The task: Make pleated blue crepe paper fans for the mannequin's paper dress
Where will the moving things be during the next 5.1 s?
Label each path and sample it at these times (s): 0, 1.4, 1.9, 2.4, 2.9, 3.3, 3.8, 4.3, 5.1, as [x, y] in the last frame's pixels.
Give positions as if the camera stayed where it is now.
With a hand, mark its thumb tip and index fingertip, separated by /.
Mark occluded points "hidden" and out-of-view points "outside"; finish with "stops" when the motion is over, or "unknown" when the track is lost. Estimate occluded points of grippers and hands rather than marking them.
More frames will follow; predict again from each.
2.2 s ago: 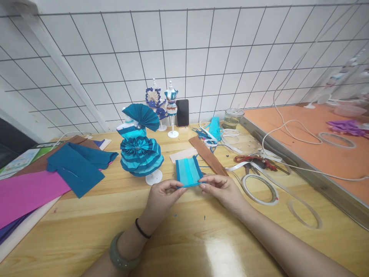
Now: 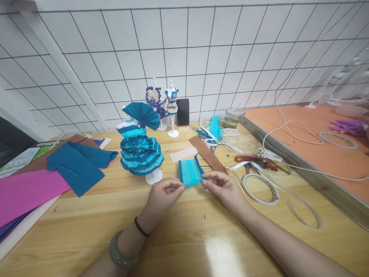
striped blue crepe paper piece: [190, 172] [189, 173] [189, 173] [190, 175] [192, 179] [194, 176] [195, 174] [189, 176] [182, 177]
left hand: [186, 188]/[185, 188] [186, 187]/[184, 189] [185, 186]/[180, 182] [187, 189]/[182, 183] [189, 192]/[185, 188] [189, 191]/[186, 189] [188, 186]/[192, 190] [190, 190]/[190, 193] [192, 193]/[190, 191]
right hand: [203, 182]/[202, 178] [202, 183]/[200, 178] [201, 183]/[199, 180] [202, 182]/[201, 179] [197, 188]/[203, 166] [200, 186]/[202, 164] [200, 187]/[205, 161] [202, 188]/[203, 163] [196, 194]/[193, 182]

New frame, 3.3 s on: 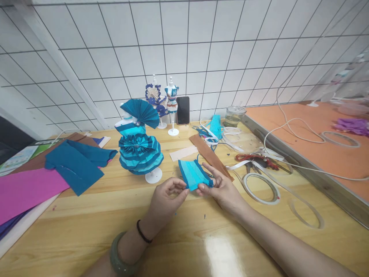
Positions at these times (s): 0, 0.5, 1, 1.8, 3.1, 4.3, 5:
striped blue crepe paper piece: [194, 175] [195, 173] [189, 176] [182, 176] [184, 175] [188, 174] [190, 171]
left hand: [189, 191]/[186, 188] [188, 186]/[192, 190] [190, 189]/[190, 192] [192, 192]/[190, 190] [191, 189]/[191, 194] [192, 195]/[184, 186] [186, 190]/[187, 186]
right hand: [200, 185]/[203, 163] [200, 187]/[205, 160] [202, 187]/[204, 162] [196, 193]/[194, 182] [199, 191]/[197, 183] [200, 187]/[199, 186] [200, 187]/[197, 181]

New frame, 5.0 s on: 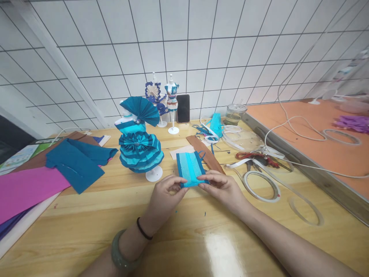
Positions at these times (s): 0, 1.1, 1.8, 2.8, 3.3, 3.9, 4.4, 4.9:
striped blue crepe paper piece: [190, 169] [190, 173] [190, 176] [187, 179] [186, 176] [186, 175] [189, 170] [189, 169]

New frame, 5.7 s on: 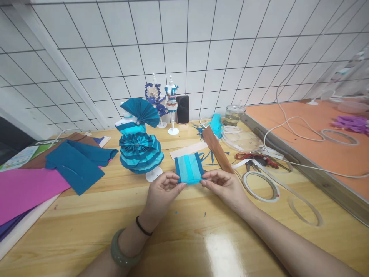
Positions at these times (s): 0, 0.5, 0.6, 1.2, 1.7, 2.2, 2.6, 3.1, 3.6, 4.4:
striped blue crepe paper piece: [189, 168] [190, 169] [190, 170] [187, 174] [188, 175] [192, 176] stops
left hand: [185, 185]/[178, 180] [184, 182]/[176, 172] [181, 178]/[176, 173] [191, 191]/[183, 168] [188, 189]/[185, 173] [191, 191]/[179, 166] [187, 187]/[176, 165] [189, 192]/[190, 191] [189, 191]/[191, 186] [188, 189]/[190, 186]
right hand: [202, 183]/[202, 178] [202, 183]/[204, 178] [203, 182]/[204, 178] [199, 187]/[200, 183] [198, 191]/[199, 183] [197, 191]/[201, 184] [198, 187]/[200, 184] [197, 189]/[195, 184] stops

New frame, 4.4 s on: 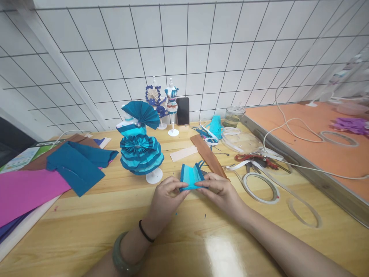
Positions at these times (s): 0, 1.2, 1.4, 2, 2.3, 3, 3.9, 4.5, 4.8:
striped blue crepe paper piece: [191, 177] [191, 176] [191, 175] [192, 177] [192, 179] [188, 183] [188, 183] [189, 183] [193, 184]
left hand: [188, 191]/[190, 188] [184, 188]/[186, 186] [184, 188]/[187, 185] [180, 191]/[185, 175] [186, 202]/[194, 180] [185, 190]/[188, 189] [185, 190]/[188, 191] [186, 190]/[189, 190] [185, 191]/[189, 194]
right hand: [199, 189]/[194, 186] [201, 186]/[197, 184] [201, 185]/[196, 181] [201, 185]/[197, 178] [201, 185]/[197, 179] [197, 193]/[191, 184] [199, 191]/[194, 188] [200, 190]/[195, 190] [195, 196]/[192, 186]

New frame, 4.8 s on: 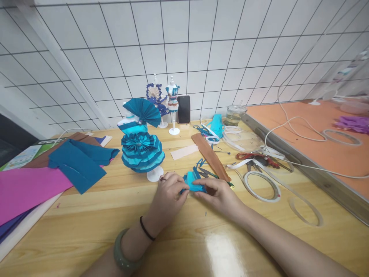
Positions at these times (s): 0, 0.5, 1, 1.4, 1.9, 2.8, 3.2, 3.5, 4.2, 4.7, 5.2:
striped blue crepe paper piece: [194, 182] [197, 179] [196, 179] [196, 180] [196, 176] [194, 176] [194, 173] [194, 172] stops
left hand: [186, 189]/[190, 192] [187, 186]/[188, 179] [187, 184]/[192, 185] [197, 200]/[190, 181] [187, 189]/[189, 188] [193, 194]/[190, 179] [187, 187]/[186, 186] stops
right hand: [196, 194]/[193, 184] [200, 186]/[196, 185] [200, 187]/[197, 186] [199, 187]/[196, 186] [200, 187]/[196, 185] [202, 187]/[197, 184] [202, 186]/[198, 183] [203, 185]/[200, 181] [201, 186]/[199, 184] [203, 185]/[200, 180] [204, 184]/[201, 180]

